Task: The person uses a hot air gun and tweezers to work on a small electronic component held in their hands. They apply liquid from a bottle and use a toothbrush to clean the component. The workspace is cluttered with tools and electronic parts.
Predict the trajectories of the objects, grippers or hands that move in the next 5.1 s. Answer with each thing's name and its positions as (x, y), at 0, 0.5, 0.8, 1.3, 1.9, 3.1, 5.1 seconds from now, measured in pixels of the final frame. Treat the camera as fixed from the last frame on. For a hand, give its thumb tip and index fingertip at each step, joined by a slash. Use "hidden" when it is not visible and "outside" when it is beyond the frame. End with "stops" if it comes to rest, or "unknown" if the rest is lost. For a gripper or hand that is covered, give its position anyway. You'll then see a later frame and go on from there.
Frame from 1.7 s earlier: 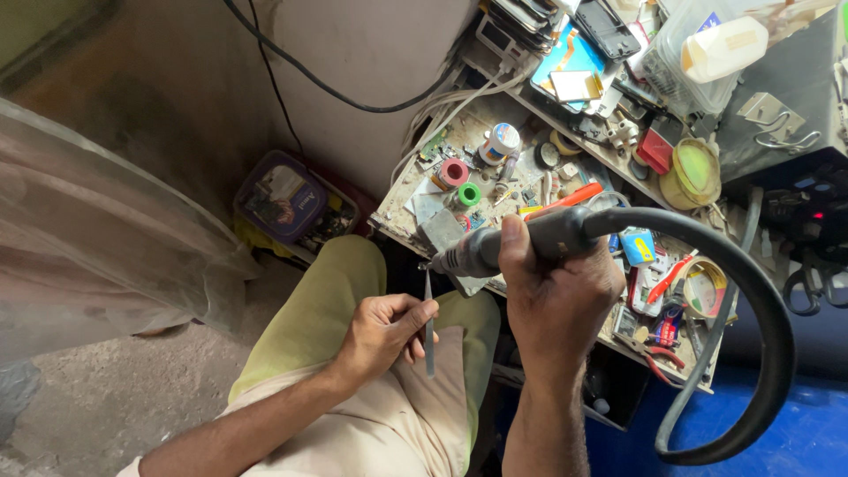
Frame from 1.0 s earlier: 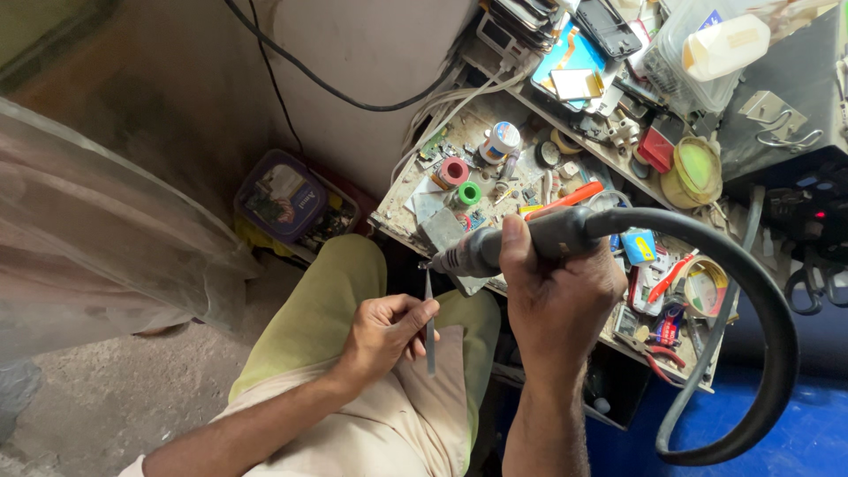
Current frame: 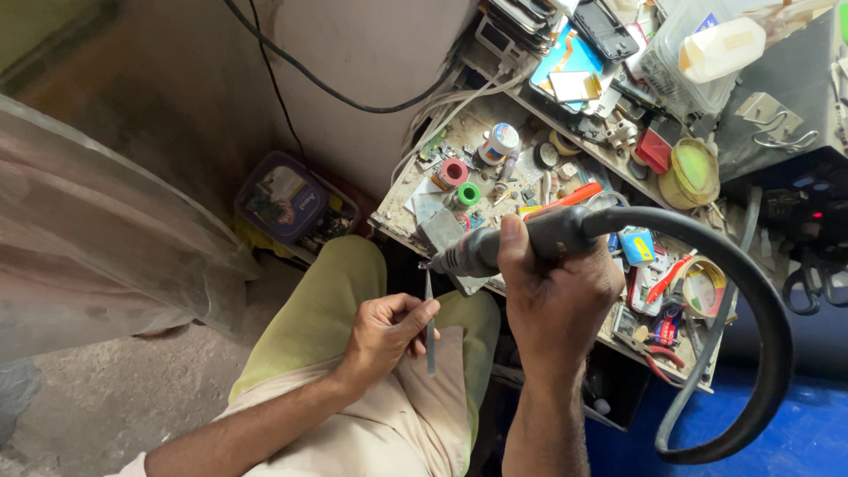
grey hot air gun with hose: (511, 244) (511, 243) (510, 244) (511, 244) (510, 244) (770, 249) (797, 143)
metal tweezers: (431, 322) (431, 322) (431, 322) (432, 322) (433, 321) (411, 342) hidden
tiny metal electronic component: (424, 265) (423, 265) (423, 265) (424, 265) (424, 264) (412, 284) hidden
left hand: (431, 306)/(432, 321) (432, 307)/(432, 322) (432, 307)/(433, 323) (432, 307)/(434, 320) (432, 307)/(434, 320) (411, 327)/(413, 339) unknown
right hand: (512, 221)/(528, 227) (512, 221)/(527, 228) (511, 221)/(527, 227) (510, 221)/(524, 229) (511, 222)/(524, 229) outside (823, 241)/outside

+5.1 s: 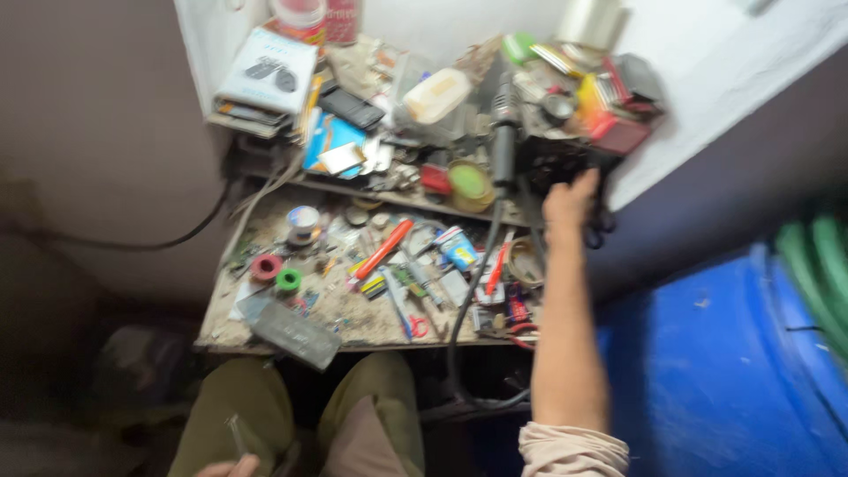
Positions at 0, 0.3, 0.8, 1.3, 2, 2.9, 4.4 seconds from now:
metal tweezers: hidden (250, 470) (197, 367) (206, 349) (196, 362) (254, 330) (249, 460)
tiny metal electronic component: hidden (228, 408) (216, 328) (229, 324) hidden hidden hidden
grey rectangular block: (294, 334) (294, 334) (294, 334) (294, 334) (294, 334) (342, 300) (432, 277)
right hand: (565, 182)/(598, 160) (557, 189)/(572, 171) (532, 249)/(543, 227) (512, 363)/(513, 347) (414, 354)/(413, 334) (348, 333)/(363, 306) (420, 295)/(442, 292)

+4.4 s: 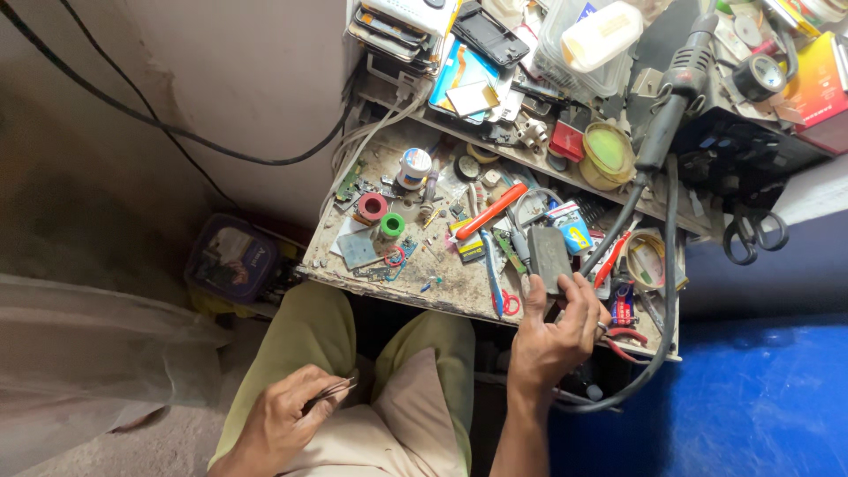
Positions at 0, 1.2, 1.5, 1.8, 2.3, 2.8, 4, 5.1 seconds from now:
metal tweezers: (327, 392) (325, 396) (349, 375) (384, 342) (344, 355) (334, 364) (336, 377) (432, 276)
left hand: (336, 397)/(339, 381) (329, 401)/(336, 385) (357, 375)/(363, 354) (385, 347)/(395, 322) (353, 355)/(356, 337) (344, 366)/(346, 349) (341, 382)/(345, 363) (421, 282)/(412, 269)
right hand: (533, 278)/(561, 281) (406, 275)/(408, 264) (479, 275)/(485, 268) (448, 281)/(459, 276) (459, 272)/(466, 275) (425, 322)/(427, 317) (462, 331)/(473, 312) (474, 301)/(481, 289)

